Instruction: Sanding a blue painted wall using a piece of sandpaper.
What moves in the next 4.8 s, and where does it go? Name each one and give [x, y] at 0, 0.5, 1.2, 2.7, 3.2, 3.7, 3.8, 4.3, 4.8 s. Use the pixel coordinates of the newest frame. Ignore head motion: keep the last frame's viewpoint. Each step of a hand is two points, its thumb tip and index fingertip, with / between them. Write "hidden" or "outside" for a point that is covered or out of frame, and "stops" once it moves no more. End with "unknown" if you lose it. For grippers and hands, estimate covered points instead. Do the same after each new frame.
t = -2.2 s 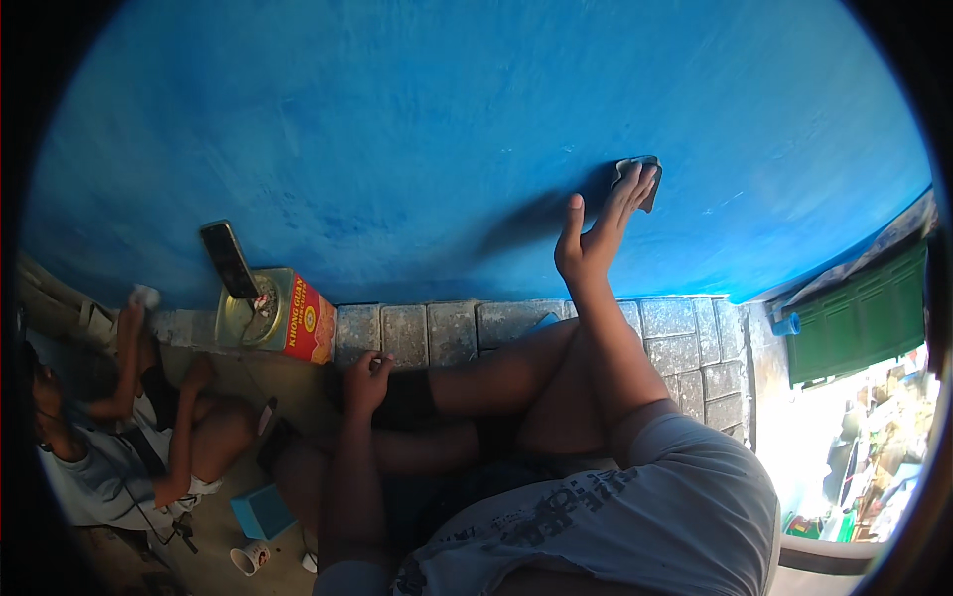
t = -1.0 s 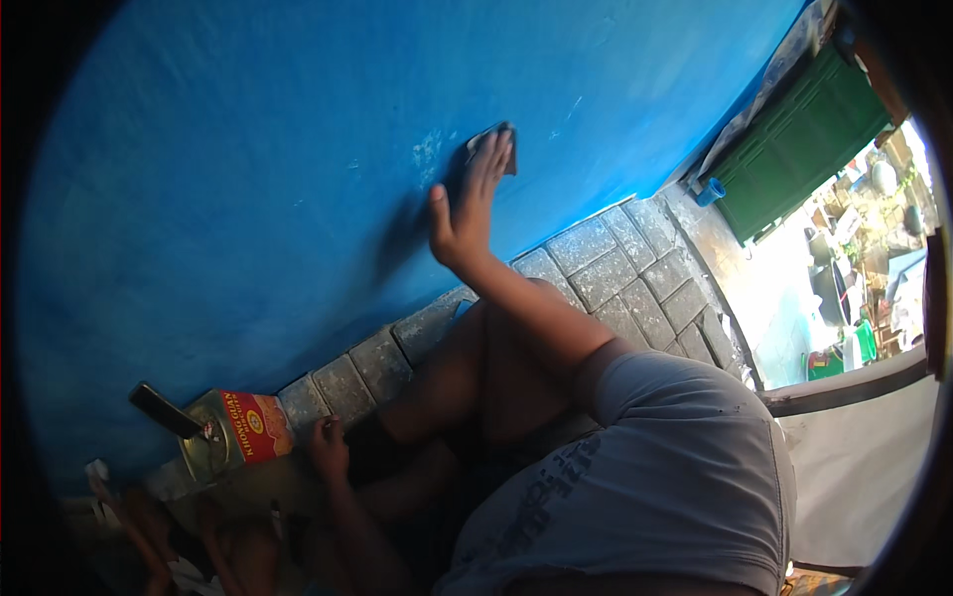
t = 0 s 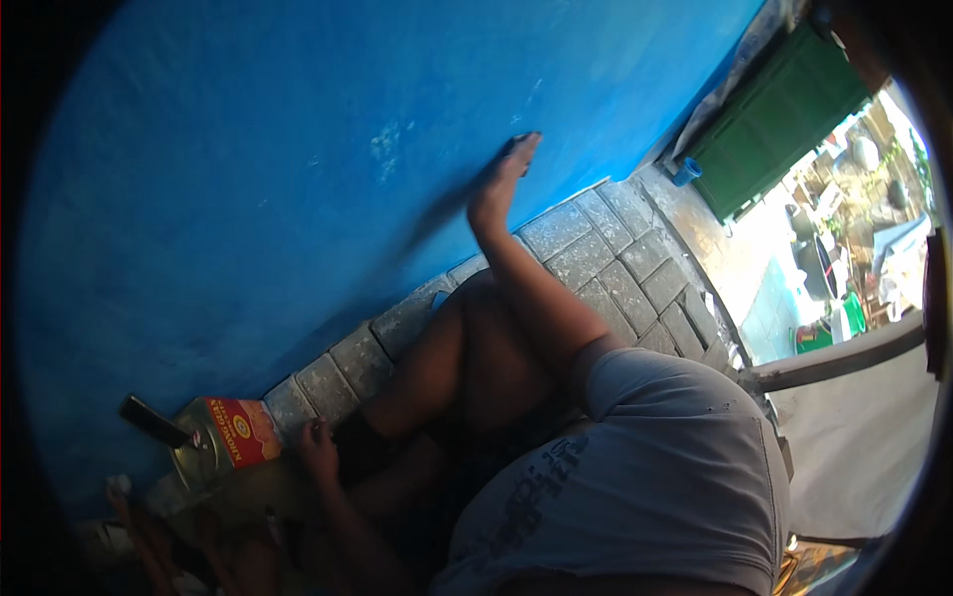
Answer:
folded piece of sandpaper: [521, 152] [526, 194] [514, 197] [514, 203] [528, 204] [532, 211] [521, 209] [523, 200] [552, 194]
left hand: [322, 417]/[321, 420] [333, 411]/[331, 415] [333, 413]/[328, 418] [335, 404]/[335, 410] [331, 406]/[333, 413] [335, 407]/[334, 412] [332, 411]/[330, 416] [334, 412]/[332, 418] [351, 401]/[341, 404]
right hand: [498, 165]/[526, 146] [552, 183]/[543, 187] [553, 184]/[534, 184] [535, 200]/[522, 204] [542, 195]/[533, 192] [552, 197]/[540, 197] [542, 199]/[528, 201] [552, 184]/[526, 178] [578, 185]/[556, 179]

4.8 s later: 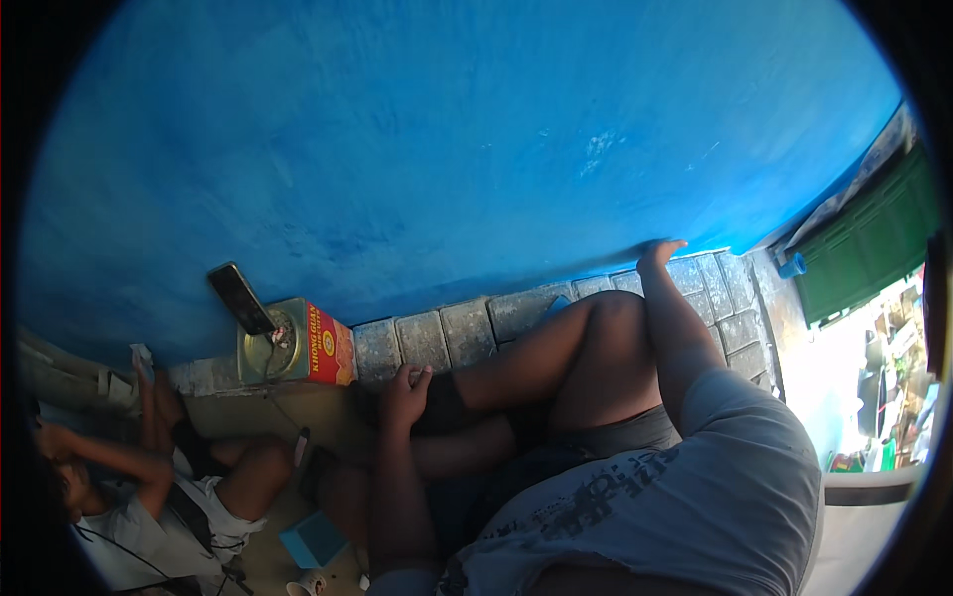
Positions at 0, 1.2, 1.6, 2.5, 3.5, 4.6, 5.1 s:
folded piece of sandpaper: [661, 244] [639, 243] [644, 243] [634, 247] [645, 249] stops
left hand: [432, 372]/[417, 372] [421, 378]/[407, 379] stops
right hand: [687, 243]/[667, 232] [665, 239]/[642, 231] [673, 242]/[644, 236] [662, 239]/[641, 233] [674, 244]/[650, 236] stops

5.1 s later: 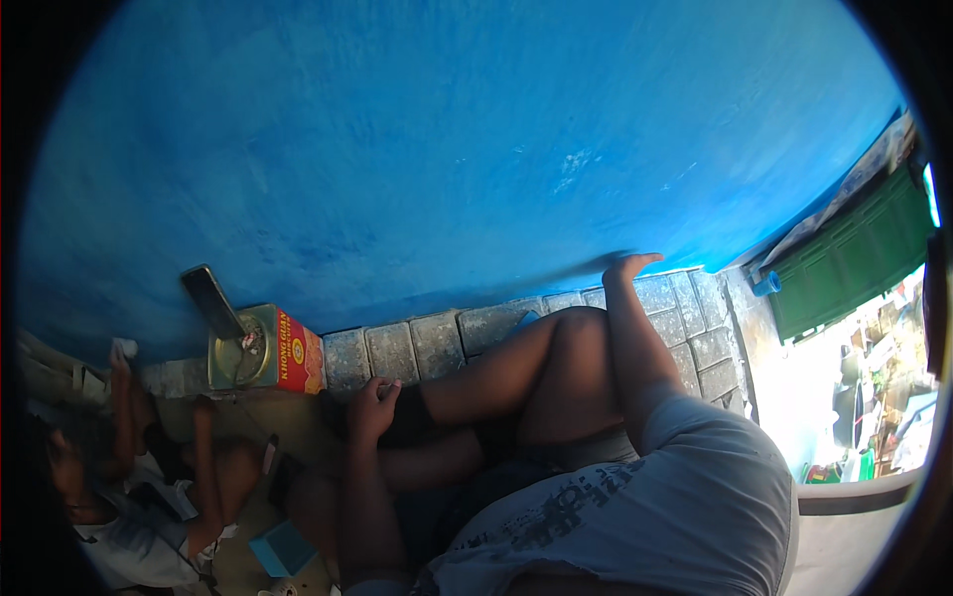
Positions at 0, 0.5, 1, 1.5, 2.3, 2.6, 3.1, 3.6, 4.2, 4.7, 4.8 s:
folded piece of sandpaper: [630, 258] [638, 258] [632, 264] [638, 253] [648, 250] [636, 264] [639, 258] [645, 256] [633, 257] [633, 256] [625, 261]

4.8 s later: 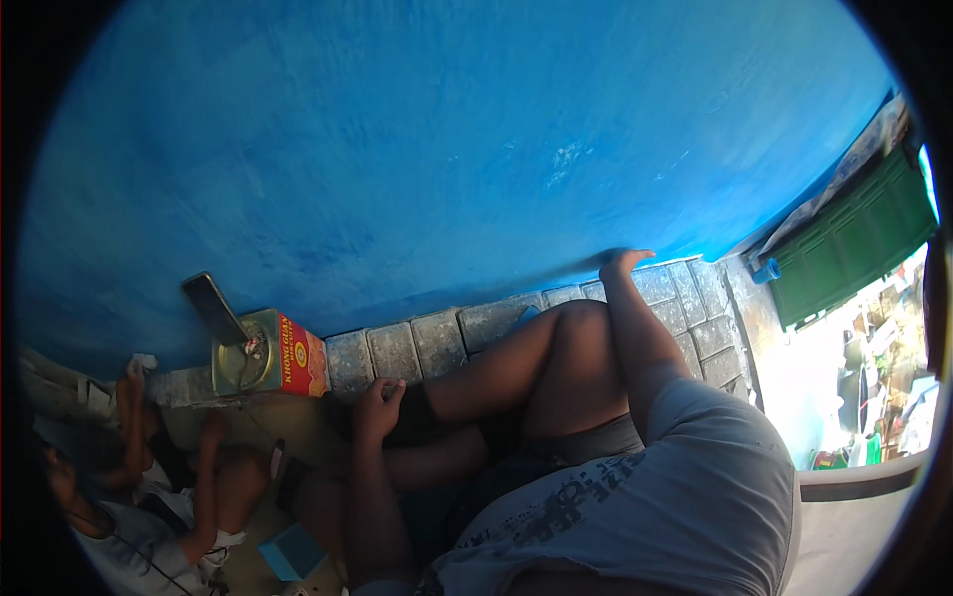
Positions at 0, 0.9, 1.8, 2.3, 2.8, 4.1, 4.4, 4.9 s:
folded piece of sandpaper: [624, 253] [508, 217] [558, 167] [509, 204] [471, 242] [506, 220] [502, 221] [506, 204]
left hand: [403, 382]/[391, 383] [398, 379]/[387, 382] [396, 381]/[386, 384] [393, 378]/[383, 383] [391, 375]/[381, 380] [395, 386]/[375, 390] stops
right hand: [651, 250]/[630, 247] [464, 260]/[503, 203] [485, 213]/[542, 162] [463, 251]/[492, 195] [449, 280]/[462, 224] [471, 257]/[500, 205] [469, 264]/[494, 211] [469, 245]/[487, 193]

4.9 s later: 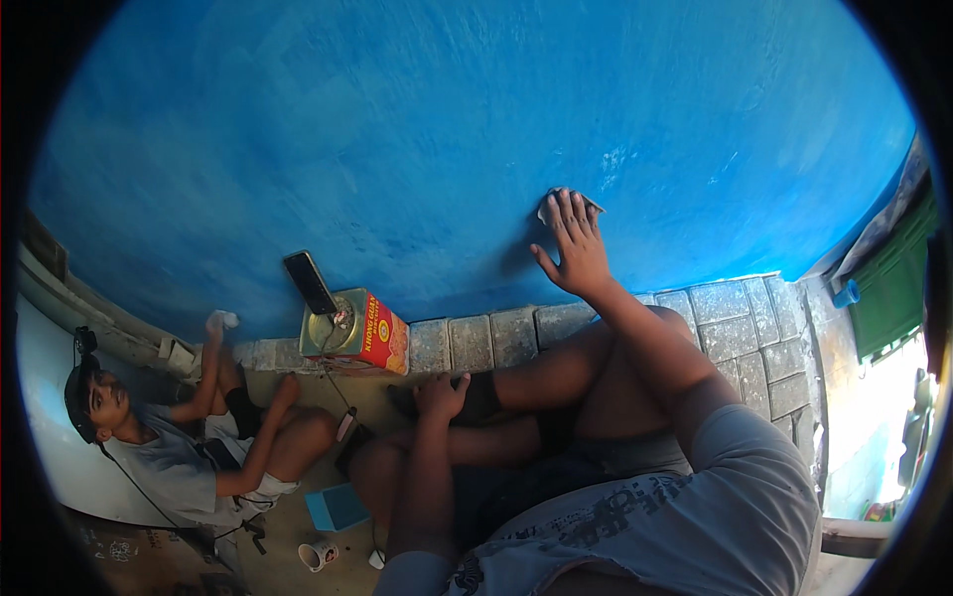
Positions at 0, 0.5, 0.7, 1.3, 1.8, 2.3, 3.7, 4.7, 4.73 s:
folded piece of sandpaper: [569, 209] [554, 233] [557, 235] [552, 232] [549, 233] [548, 233] [541, 235] [588, 185] [580, 199]
right hand: [537, 246]/[551, 199] [536, 270]/[528, 231] [545, 263]/[522, 238] [535, 268]/[520, 239] [531, 270]/[519, 237] [529, 271]/[519, 238] [512, 271]/[526, 218] [550, 223]/[578, 176] [544, 235]/[571, 190]

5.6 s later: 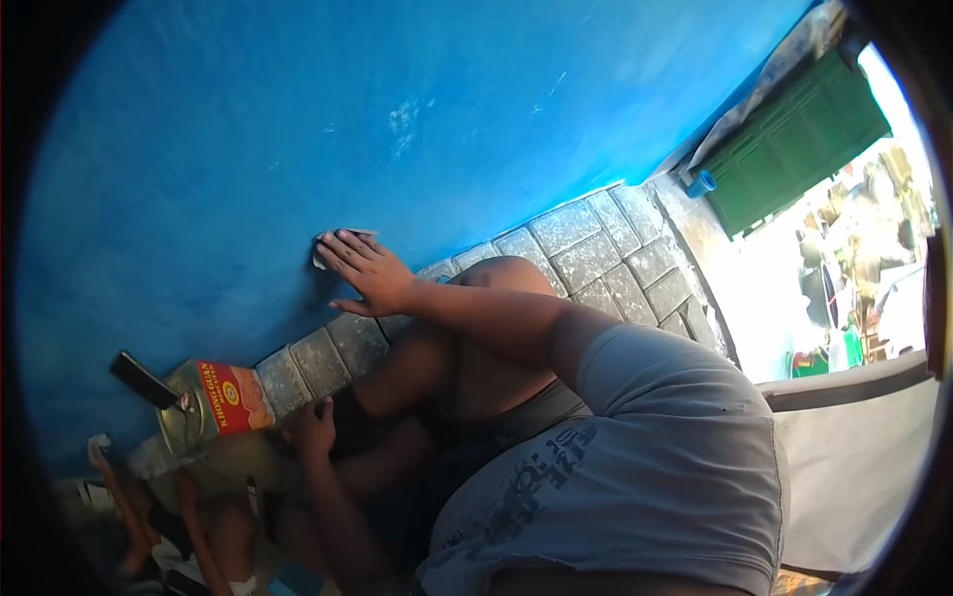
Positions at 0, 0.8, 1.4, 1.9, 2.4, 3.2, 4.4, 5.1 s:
folded piece of sandpaper: [343, 247] [370, 162] [360, 210] [358, 209] [362, 189] [337, 188] [319, 203] [300, 274]
left hand: [329, 401]/[317, 405] [333, 403]/[319, 409] [322, 390]/[317, 390] [188, 418]/[155, 415] [223, 403]/[189, 400] [260, 399]/[241, 395] [334, 386]/[317, 382] [338, 380]/[324, 379]
right hand: [335, 284]/[328, 226] [334, 237]/[350, 169] [344, 266]/[349, 201] [346, 267]/[348, 205] [341, 245]/[353, 182] [320, 260]/[321, 191] [299, 269]/[315, 196] [343, 287]/[304, 265]

